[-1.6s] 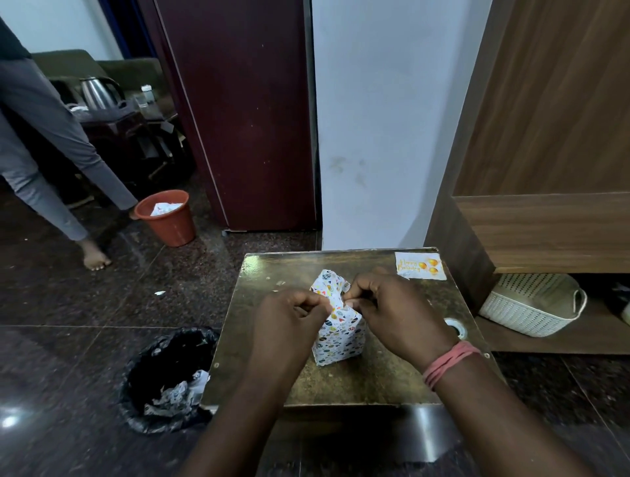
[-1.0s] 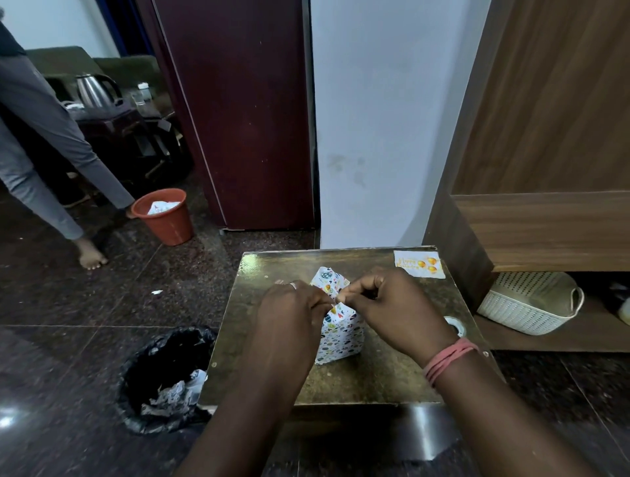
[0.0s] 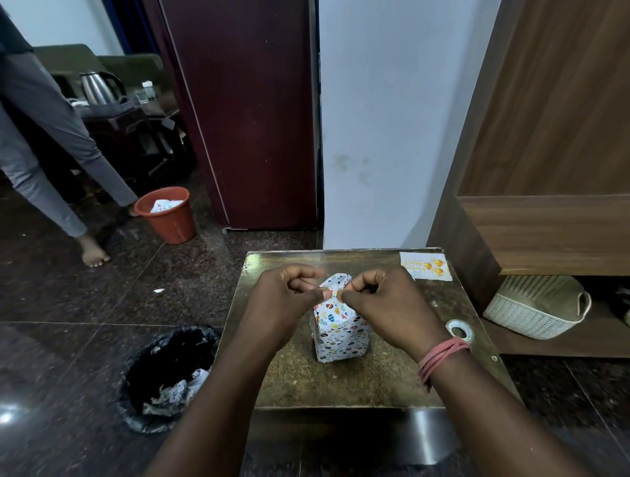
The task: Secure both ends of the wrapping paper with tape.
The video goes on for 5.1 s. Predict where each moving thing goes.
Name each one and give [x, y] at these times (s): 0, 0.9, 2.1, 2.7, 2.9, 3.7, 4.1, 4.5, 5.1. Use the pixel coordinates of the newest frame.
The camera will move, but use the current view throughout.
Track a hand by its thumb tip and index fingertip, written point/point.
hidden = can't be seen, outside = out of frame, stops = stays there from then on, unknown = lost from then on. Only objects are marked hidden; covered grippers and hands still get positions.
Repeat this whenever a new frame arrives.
box wrapped in patterned paper: [341, 327] [345, 328] [342, 331] [339, 330] [340, 332] [357, 337] [354, 337] [351, 334] [342, 327]
left hand: [332, 292]/[324, 275] [339, 296]/[324, 298] [340, 290]/[341, 284] [336, 294]/[335, 284] [336, 299]/[339, 287] [345, 309]/[345, 308] [348, 316]/[332, 320] [347, 307]/[336, 308] [342, 300]/[338, 286]
right hand: [339, 291]/[345, 301] [340, 295]/[341, 292] [348, 284]/[352, 282] [355, 296]/[344, 283] [357, 295]/[347, 292] [375, 317]/[350, 309] [351, 323]/[358, 318] [348, 305]/[350, 307] [348, 299]/[344, 280]

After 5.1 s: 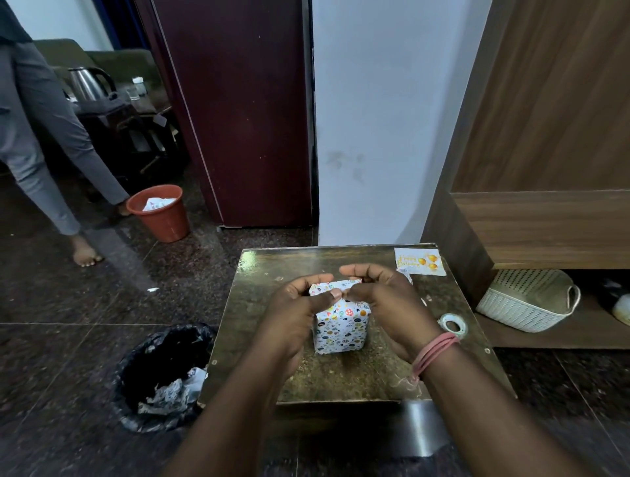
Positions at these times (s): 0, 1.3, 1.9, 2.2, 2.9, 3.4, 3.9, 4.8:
clear tape roll: [452, 326] [452, 326] [443, 307] [401, 263] [358, 271] [347, 265] [340, 267] [326, 269]
orange-handled scissors: [426, 335] [426, 335] [426, 335] [426, 335] [426, 335] [426, 335] [426, 335] [411, 346]
left hand: [338, 295]/[333, 282] [324, 272]/[330, 274] [327, 252]/[335, 250] [372, 269]/[367, 231] [373, 281]/[367, 257] [369, 265]/[371, 246] [359, 260]/[370, 246] [329, 240]/[351, 247]
right hand: [344, 294]/[340, 275] [415, 280]/[405, 282] [445, 319]/[452, 319] [400, 282]/[398, 274] [382, 253]/[377, 255] [376, 243]/[372, 245] [369, 235]/[367, 240] [407, 343]/[413, 344]

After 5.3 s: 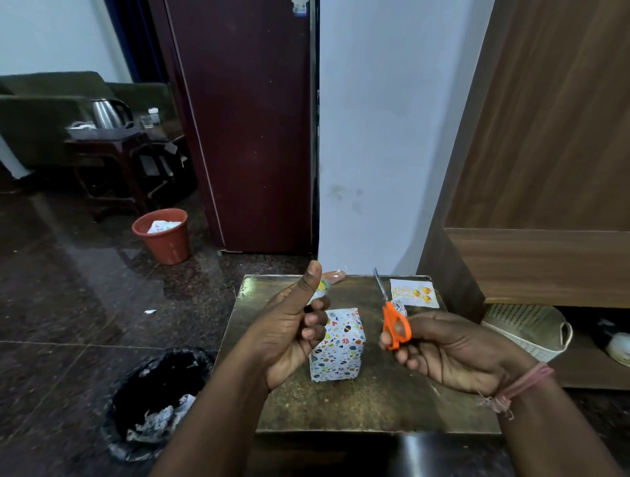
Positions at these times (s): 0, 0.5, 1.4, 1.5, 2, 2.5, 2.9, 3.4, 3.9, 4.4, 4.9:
clear tape roll: [319, 289] [322, 289] [321, 287] [325, 281] [338, 286] [341, 295] [335, 292] [338, 284] [338, 283] [397, 304] [419, 342]
orange-handled scissors: [392, 314] [362, 327] [392, 307] [397, 324] [391, 355] [400, 365] stops
left hand: [321, 265]/[346, 274] [324, 264]/[342, 275] [321, 268]/[344, 270] [324, 269]/[342, 265] [359, 296]/[348, 265] [355, 304]/[350, 272] [355, 300]/[345, 271] [350, 293]/[342, 263] [345, 293]/[338, 266] [337, 285]/[328, 258] [345, 294]/[353, 283]
right hand: [396, 337]/[383, 341] [366, 345]/[355, 362] [393, 331]/[384, 339] [394, 347]/[401, 355] [398, 356]/[390, 344] [355, 287]/[347, 286] [357, 283]/[351, 289] [355, 280]/[345, 278] [350, 280]/[349, 270] [395, 310]/[404, 297] [430, 355]/[433, 351]

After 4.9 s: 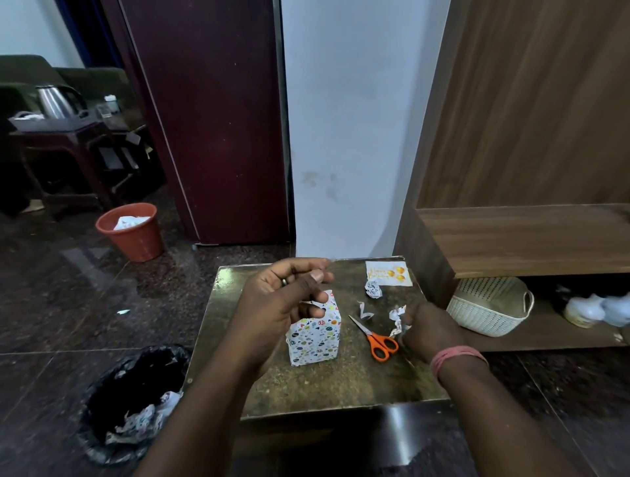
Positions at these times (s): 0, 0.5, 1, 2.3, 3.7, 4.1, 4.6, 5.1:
box wrapped in patterned paper: [316, 331] [316, 331] [316, 331] [309, 329] [301, 332] stops
clear tape roll: [392, 319] [412, 349] stops
left hand: [317, 278]/[325, 267] [312, 279]/[323, 267] [312, 284]/[325, 275] [315, 305]/[303, 289] [301, 304]/[308, 294] [301, 301]/[307, 295] [302, 300]/[307, 296] [303, 299]/[302, 289]
right hand: [405, 332]/[407, 327] [398, 301]/[399, 308] [332, 272]/[327, 272] [332, 295]/[328, 299] [306, 293]/[314, 295] [318, 292]/[310, 292] [316, 293]/[314, 297] [317, 297]/[316, 296]

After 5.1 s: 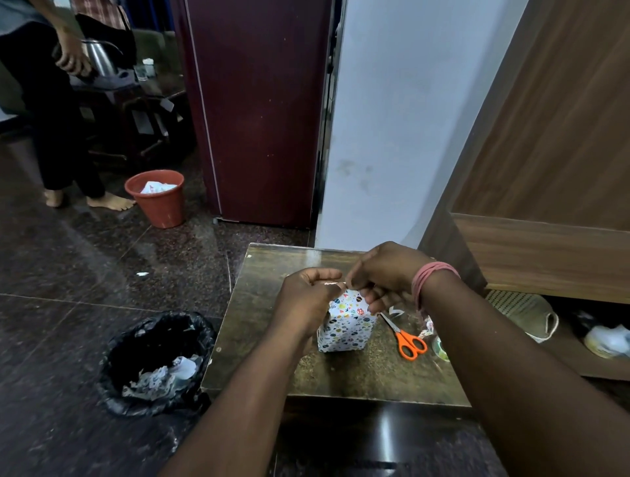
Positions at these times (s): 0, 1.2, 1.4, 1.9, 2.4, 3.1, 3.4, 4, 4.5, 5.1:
box wrapped in patterned paper: [345, 321] [353, 319] [360, 321] [369, 324] [377, 328] stops
clear tape roll: [441, 349] hidden hidden hidden [448, 349] [418, 294] [396, 288] [366, 302] [366, 304] [362, 301]
left hand: [343, 286]/[343, 277] [324, 273]/[339, 272] [328, 299]/[344, 287] [333, 302]/[338, 290] [330, 290]/[338, 285] [374, 279]/[381, 263] [383, 290]/[390, 265] [361, 298]/[389, 272] [361, 309]/[396, 286] [359, 305]/[388, 280]
right hand: [356, 287]/[354, 286] [380, 269]/[377, 290] [382, 296]/[376, 286] [384, 308]/[377, 299] [454, 337]/[451, 339] [413, 313]/[416, 300] [395, 314]/[394, 298] [392, 288]/[393, 287] [396, 273]/[396, 274] [419, 339]/[426, 345]

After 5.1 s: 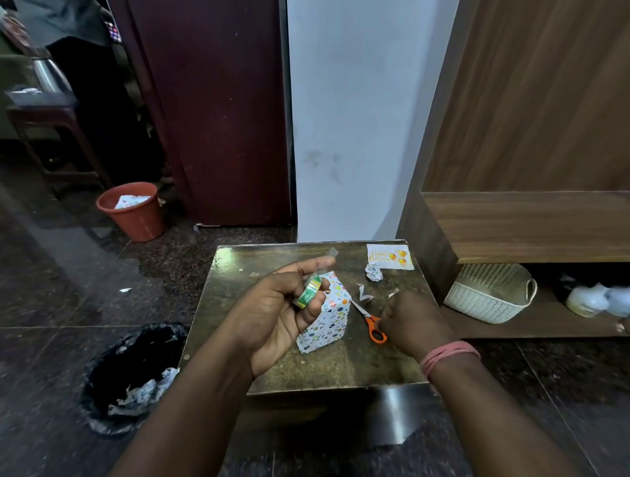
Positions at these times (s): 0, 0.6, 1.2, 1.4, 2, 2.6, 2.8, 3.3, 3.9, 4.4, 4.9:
clear tape roll: [308, 291] [292, 276] [291, 275] [294, 275] [297, 280] [309, 278] [312, 284] [314, 285] [321, 293] [316, 289] [314, 273]
orange-handled scissors: [372, 324] [368, 279] [344, 297] [342, 297] [341, 293] [382, 315] [377, 312] [381, 322] [381, 322] [381, 322] hidden
left hand: [310, 295]/[337, 266] [302, 275]/[325, 252] [300, 274]/[324, 252] [303, 277]/[327, 255] [306, 279]/[332, 261] [312, 278]/[322, 250] [316, 280]/[321, 249] [317, 282]/[322, 251] [325, 292]/[329, 254] [316, 286]/[322, 252] [314, 267]/[311, 234]
right hand: [386, 322]/[392, 327] [370, 293]/[365, 305] [346, 309]/[339, 332] [344, 311]/[337, 332] [341, 307]/[341, 321] [382, 309]/[387, 309] [380, 308]/[377, 299] [354, 255]/[347, 263] [340, 276]/[326, 273] [340, 275]/[338, 280] [334, 275]/[338, 241]

